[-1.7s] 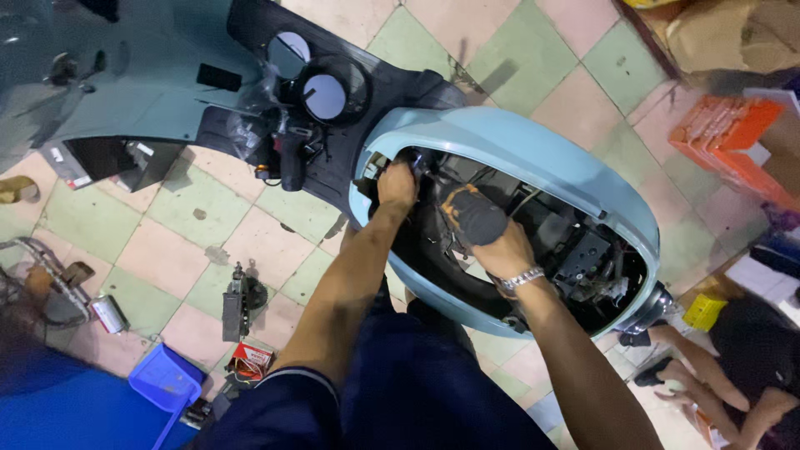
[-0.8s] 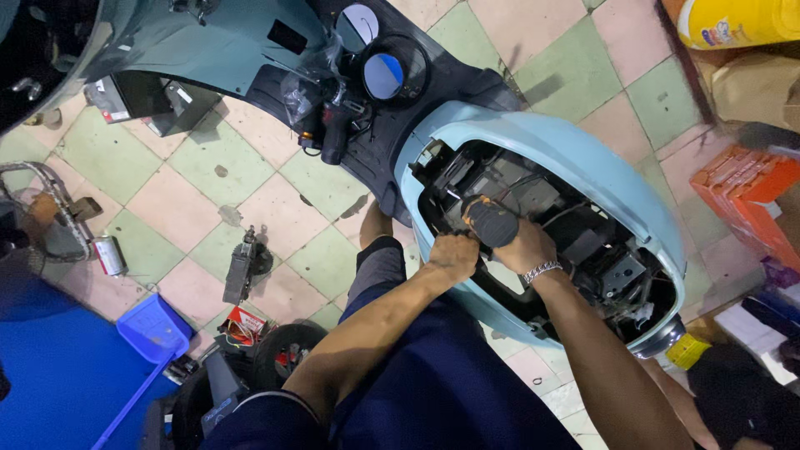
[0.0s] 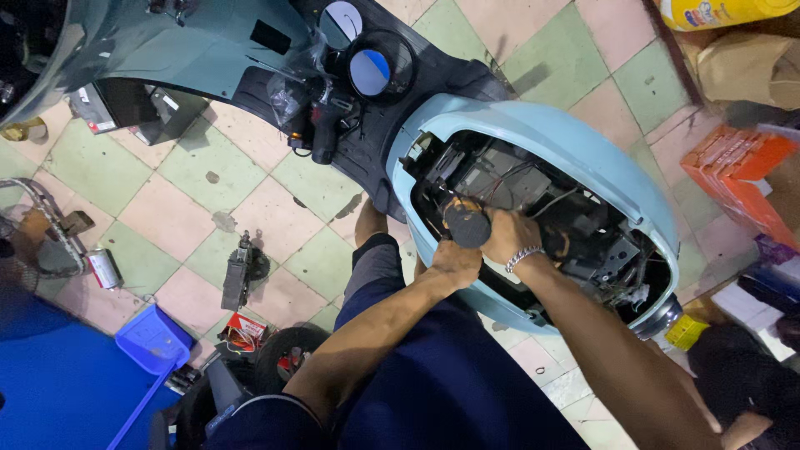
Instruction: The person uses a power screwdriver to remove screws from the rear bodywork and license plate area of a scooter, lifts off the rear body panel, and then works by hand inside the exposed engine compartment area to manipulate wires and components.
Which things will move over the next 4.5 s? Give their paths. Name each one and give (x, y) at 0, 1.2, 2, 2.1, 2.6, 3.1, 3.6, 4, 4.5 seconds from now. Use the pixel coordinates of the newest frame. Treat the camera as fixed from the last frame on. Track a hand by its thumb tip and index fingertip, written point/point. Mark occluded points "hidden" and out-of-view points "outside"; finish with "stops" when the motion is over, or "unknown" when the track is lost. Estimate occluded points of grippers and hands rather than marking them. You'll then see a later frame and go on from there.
orange and black cordless impact driver: (465, 222) (477, 228) (505, 240) (528, 256) (585, 366) (574, 398) (566, 397) (568, 394) (566, 386)
left hand: (471, 268)/(470, 265) (451, 179)/(450, 182) (445, 168)/(456, 161) (444, 178)/(450, 160) (462, 167)/(456, 162) (449, 165)/(455, 147) (446, 165)/(457, 147) (443, 172)/(455, 150) (454, 186)/(469, 181)
right hand: (479, 236)/(484, 222) (487, 243)/(493, 229) (508, 254)/(515, 236) (524, 275)/(533, 250) (560, 384)/(568, 369) (547, 415)/(554, 402) (540, 416)/(541, 402) (542, 408)/(545, 398) (538, 402)/(548, 388)

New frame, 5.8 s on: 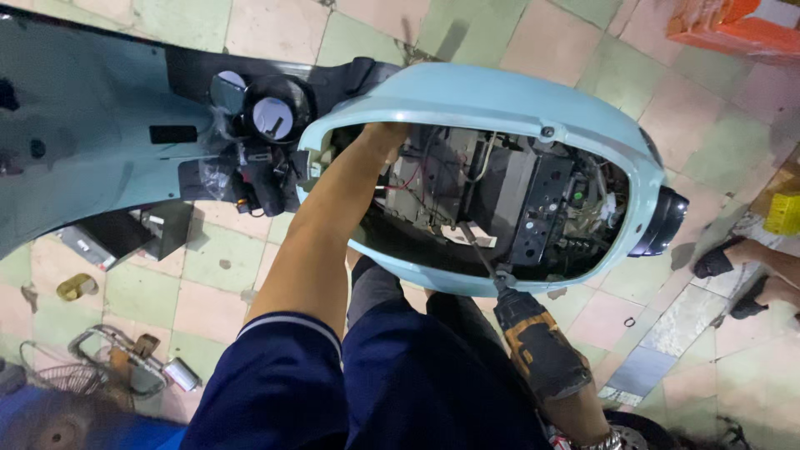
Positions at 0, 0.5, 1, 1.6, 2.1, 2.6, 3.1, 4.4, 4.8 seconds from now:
orange and black cordless impact driver: (538, 341) (530, 337) (527, 334) (532, 324) (536, 320) (536, 314) (531, 312) (417, 335) (311, 307)
grey metal latch bracket: hidden hidden (369, 146) (375, 144) (368, 155) (362, 163) (362, 160) (395, 165) (395, 165)
left hand: (400, 127)/(406, 100) (387, 160)/(394, 130) (378, 161)/(371, 165) (389, 151)/(386, 158) (377, 157)/(378, 162) (397, 177)/(380, 177) (387, 169)/(380, 169) (304, 174)/(305, 173) (289, 299)/(284, 296)
right hand: (532, 373)/(525, 351) (529, 366)/(519, 343) (533, 365)/(521, 341) (525, 355)/(524, 329) (529, 340)/(523, 325) (526, 336)/(520, 317) (516, 340)/(511, 321) (408, 334)/(414, 303) (321, 312)/(311, 277)

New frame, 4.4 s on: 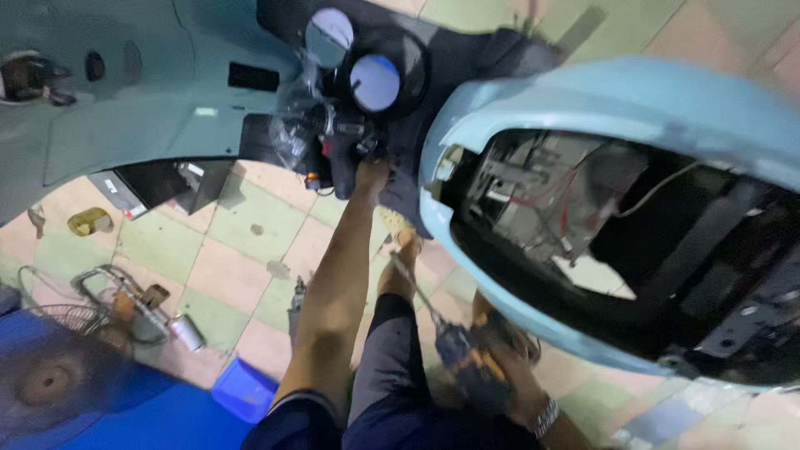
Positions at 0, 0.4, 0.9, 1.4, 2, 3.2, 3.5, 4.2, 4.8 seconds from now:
orange and black cordless impact driver: (475, 365) (364, 312) (335, 244) (337, 229) stops
grey metal latch bracket: (512, 174) (512, 174) (512, 174) (507, 172) (491, 164) (493, 166) (503, 179) (485, 185) (506, 162)
left hand: (389, 159)/(389, 157) (359, 312)/(349, 303) (339, 231)/(335, 236) (355, 229)/(341, 229) (460, 211)/(409, 195) (566, 265)/(558, 259) (563, 289)/(557, 272) (581, 288)/(563, 282) (582, 283)/(564, 273)
right hand: (480, 371)/(489, 335) (386, 329)/(381, 285) (501, 296)/(507, 279) (504, 189)/(516, 158) (509, 185)/(511, 154) (498, 183)/(505, 159) (499, 193)/(503, 167) (504, 196)/(501, 182) (521, 177)/(509, 159)

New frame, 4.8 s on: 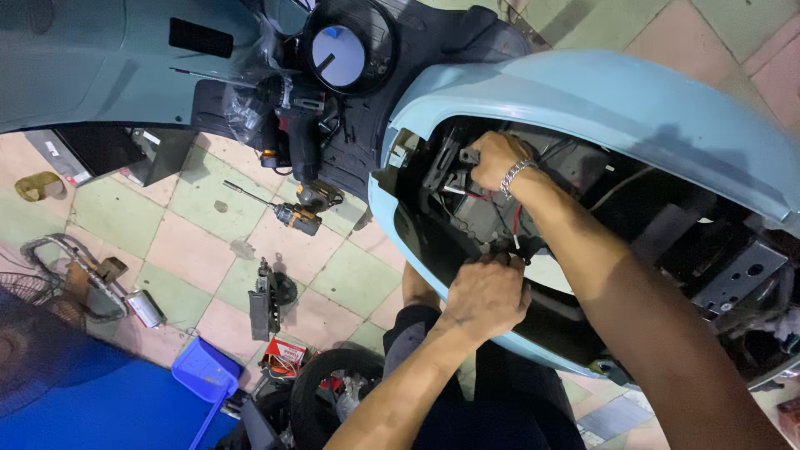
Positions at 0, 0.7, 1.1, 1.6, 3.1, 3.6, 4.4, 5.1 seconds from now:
grey metal latch bracket: (472, 156) (466, 171) (460, 173) (440, 179) (469, 170) (465, 171) (460, 172) hidden
right hand: (481, 172)/(472, 152) (468, 189)/(471, 175) (466, 194)/(470, 179) (450, 187)/(450, 189) (483, 183)/(466, 171) (466, 200)/(480, 181) (448, 194)/(468, 167) (468, 173)/(468, 154)

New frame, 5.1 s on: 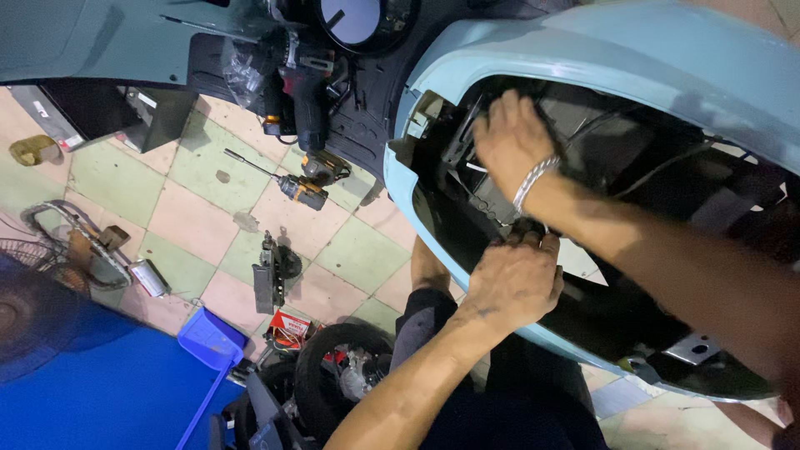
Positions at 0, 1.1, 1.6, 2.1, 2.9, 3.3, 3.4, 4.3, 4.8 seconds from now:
left hand: (555, 272)/(544, 246) (509, 140)/(479, 144) (507, 129)/(482, 143) (516, 124)/(490, 137) (501, 130)/(493, 120) (515, 159)/(495, 150) (511, 162)/(490, 148) (477, 166)/(476, 143) (479, 176)/(475, 150)
right hand: (492, 145)/(493, 124) (519, 137)/(518, 93) (520, 118)/(519, 95) (514, 118)/(512, 95) (525, 125)/(500, 105) (521, 111)/(508, 80) (519, 113)/(509, 83) (528, 111)/(533, 78) (526, 126)/(530, 89)

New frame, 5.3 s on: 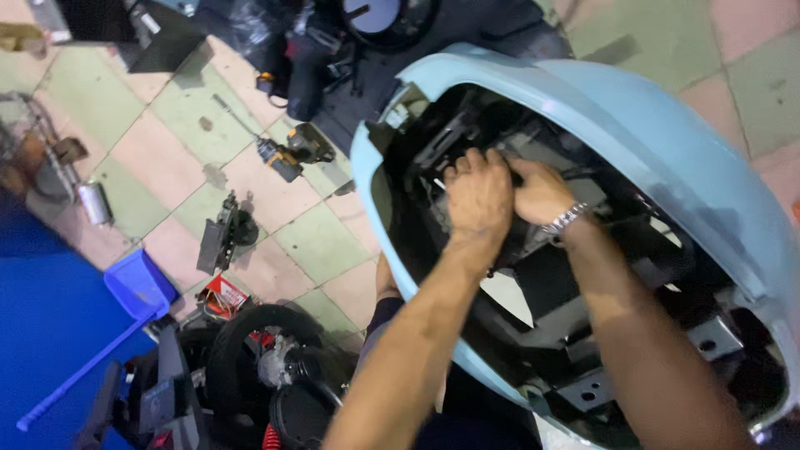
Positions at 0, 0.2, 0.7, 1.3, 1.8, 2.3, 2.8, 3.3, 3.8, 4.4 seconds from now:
grey metal latch bracket: hidden hidden (503, 144) (459, 164) (468, 159) (453, 163) (455, 165) (446, 175) (467, 173) (468, 175)
left hand: (493, 171)/(488, 166) (502, 180)/(482, 152) (521, 244)/(502, 224) (470, 170)/(457, 165) (462, 170)/(461, 162) (437, 181)/(437, 169) (425, 163)/(434, 157) (447, 198)/(445, 187) (441, 231)/(441, 212) (417, 221)/(428, 203)
right hand: (506, 178)/(503, 156) (509, 173)/(496, 150) (518, 140)/(510, 128) (477, 148)/(499, 123) (478, 170)/(484, 141) (457, 173)/(471, 155) (458, 176)/(471, 157) (461, 180)/(464, 159) (477, 193)/(481, 166) (484, 190)/(489, 157)

